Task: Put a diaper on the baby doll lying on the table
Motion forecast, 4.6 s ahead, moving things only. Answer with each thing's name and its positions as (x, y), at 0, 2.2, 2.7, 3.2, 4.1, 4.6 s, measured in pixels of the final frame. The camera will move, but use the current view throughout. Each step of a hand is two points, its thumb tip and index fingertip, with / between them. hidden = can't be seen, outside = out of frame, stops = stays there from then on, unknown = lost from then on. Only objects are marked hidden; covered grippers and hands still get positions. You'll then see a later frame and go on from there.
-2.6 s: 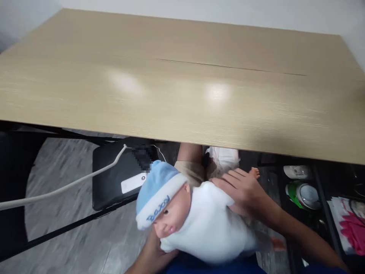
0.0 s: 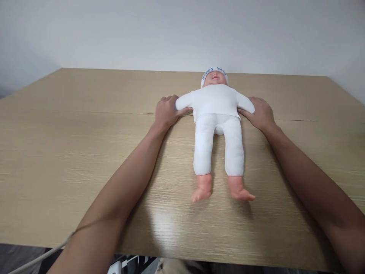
white disposable diaper: hidden outside outside outside outside (225, 273)
left hand: (192, 108)/(179, 104) outside/(235, 269) unknown
right hand: (236, 108)/(241, 103) outside/(243, 263) unknown

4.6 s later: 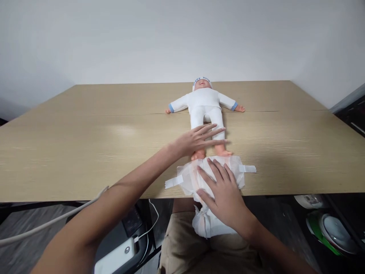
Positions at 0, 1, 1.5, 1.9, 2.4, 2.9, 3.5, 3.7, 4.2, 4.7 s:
baby doll in white outfit: (204, 104) (201, 96) (202, 95) (200, 93) (201, 94) (207, 96) (200, 102) (199, 103) (201, 103) (200, 106)
white disposable diaper: (210, 195) (205, 155) (203, 143) (203, 139) (202, 132) stops
left hand: (195, 147)/(224, 141) (212, 115)/(223, 105) (207, 106)/(212, 92) (207, 104)/(208, 89) (208, 111)/(214, 96) (211, 132)/(217, 122) (183, 143)/(191, 134) (184, 144)/(191, 136) (186, 150)/(192, 138) (182, 144)/(195, 137)

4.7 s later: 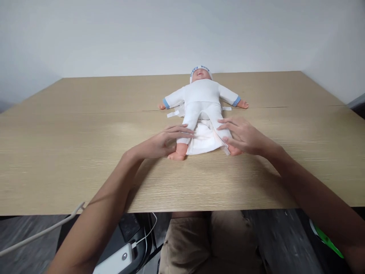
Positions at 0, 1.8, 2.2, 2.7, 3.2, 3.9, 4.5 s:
white disposable diaper: (203, 135) (200, 123) (200, 124) (200, 132) stops
left hand: (179, 146)/(194, 138) (192, 102)/(185, 110) (186, 101)/(182, 109) (226, 116)/(222, 111) (224, 124)/(219, 114) (220, 123)/(219, 107) (221, 122)/(220, 99)
right hand: (222, 139)/(215, 131) (214, 105)/(212, 109) (230, 124)/(231, 123) (226, 128)/(232, 128) (234, 120)/(241, 129) (216, 105)/(220, 114) (222, 117)/(213, 111)

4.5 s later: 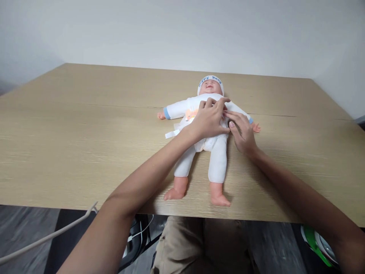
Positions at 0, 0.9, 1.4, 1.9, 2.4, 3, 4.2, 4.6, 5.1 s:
left hand: (227, 127)/(229, 103) (170, 121)/(168, 120) (177, 133)/(167, 137) (176, 119)/(168, 116) (195, 109)/(192, 104) (194, 114)/(189, 119) (199, 161)/(191, 163) (203, 149)/(195, 150) (201, 149)/(189, 151)
right hand: (230, 123)/(221, 116) (229, 130)/(218, 114) (189, 114)/(183, 104) (185, 126)/(188, 128) (193, 116)/(204, 117) (197, 109)/(207, 116) (211, 178)/(215, 180) (212, 152)/(213, 150) (211, 155)/(213, 148)

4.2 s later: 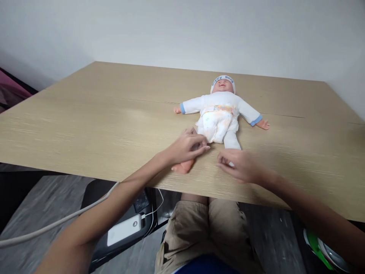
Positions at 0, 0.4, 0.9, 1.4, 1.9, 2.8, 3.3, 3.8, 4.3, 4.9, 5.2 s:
left hand: (210, 149)/(202, 151) (213, 140)/(206, 140) (212, 140)/(202, 140) (211, 141)/(202, 130) (214, 131)/(212, 133) (215, 132)/(209, 138) (214, 129)/(213, 131) (211, 129)/(212, 129) (194, 120)/(193, 120) (206, 108)/(205, 104) (204, 110)/(207, 108)
right hand: (220, 165)/(223, 166) (222, 143)/(222, 142) (220, 146)/(223, 140) (226, 141)/(234, 140) (219, 137)/(226, 142) (219, 138)/(233, 144) (220, 136)/(229, 141) (221, 141)/(230, 141) (243, 135)/(246, 126) (240, 117)/(234, 100) (237, 114)/(232, 111)

